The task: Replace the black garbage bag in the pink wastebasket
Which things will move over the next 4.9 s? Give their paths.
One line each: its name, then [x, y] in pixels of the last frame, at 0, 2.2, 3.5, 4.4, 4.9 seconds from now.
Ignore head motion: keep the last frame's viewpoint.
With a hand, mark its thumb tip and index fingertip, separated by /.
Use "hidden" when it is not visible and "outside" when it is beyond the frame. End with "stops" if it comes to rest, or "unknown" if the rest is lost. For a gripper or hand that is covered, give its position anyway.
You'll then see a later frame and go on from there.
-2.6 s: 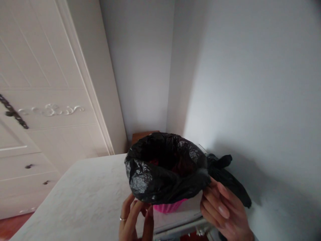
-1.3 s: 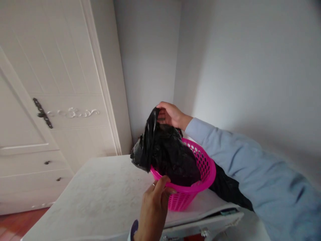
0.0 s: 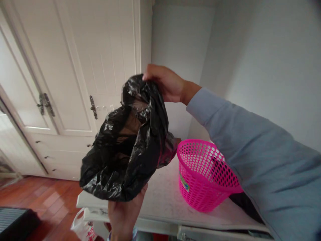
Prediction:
open black garbage bag: [128, 144] [136, 173] stops
black garbage bag with trash: [242, 199] [242, 199] [284, 111] [215, 155] [213, 165]
left hand: [115, 188]/[124, 171] outside [195, 181]/[194, 180] [210, 139]/[207, 131] [206, 154]/[205, 148]
right hand: [139, 77]/[146, 88] [257, 193]/[257, 188] [314, 87]/[320, 88] [216, 128]/[214, 131] [213, 148]/[204, 141]

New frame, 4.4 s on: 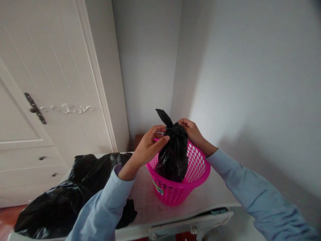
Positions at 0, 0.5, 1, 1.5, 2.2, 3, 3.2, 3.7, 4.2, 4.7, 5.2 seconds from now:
black garbage bag with trash: [173, 154] [173, 164] [173, 160] [176, 163] [178, 162] [178, 161] [179, 161] [173, 155] [167, 170] [190, 180] [186, 180]
left hand: [167, 137]/[167, 129] [169, 153]/[168, 146] [145, 148]/[148, 150] [164, 155]/[164, 154] [161, 155]/[163, 148] unknown
right hand: [177, 124]/[177, 126] [174, 146]/[168, 139] [187, 142]/[188, 145] [175, 147]/[173, 148] [176, 143]/[170, 139] unknown

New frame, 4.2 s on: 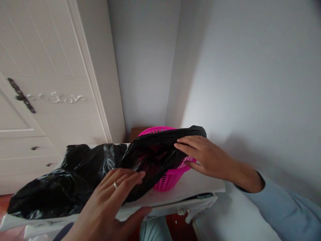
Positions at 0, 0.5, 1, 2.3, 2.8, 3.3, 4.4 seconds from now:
open black garbage bag: [68, 182] [68, 182] [68, 182] [68, 182] [68, 182] [67, 189] [75, 176]
black garbage bag with trash: [154, 157] [177, 167] [172, 166] [165, 153] [167, 156] [167, 158] [167, 153]
left hand: [142, 203]/[143, 177] [144, 201]/[150, 186] [145, 172]/[141, 156] [150, 127]/[147, 132] [127, 140]/[132, 140] [122, 160]/[117, 156] [165, 174]/[165, 156]
right hand: [186, 158]/[175, 147] [213, 182]/[203, 178] [208, 161]/[202, 149] unknown

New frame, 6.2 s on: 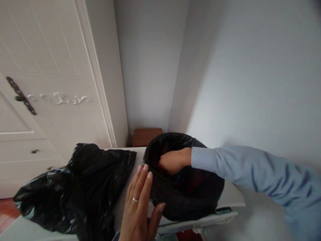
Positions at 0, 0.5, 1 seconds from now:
left hand: [156, 198]/[150, 175] [160, 212]/[147, 187] [158, 212]/[148, 192]
right hand: [165, 173]/[164, 177] [206, 146]/[199, 139] unknown

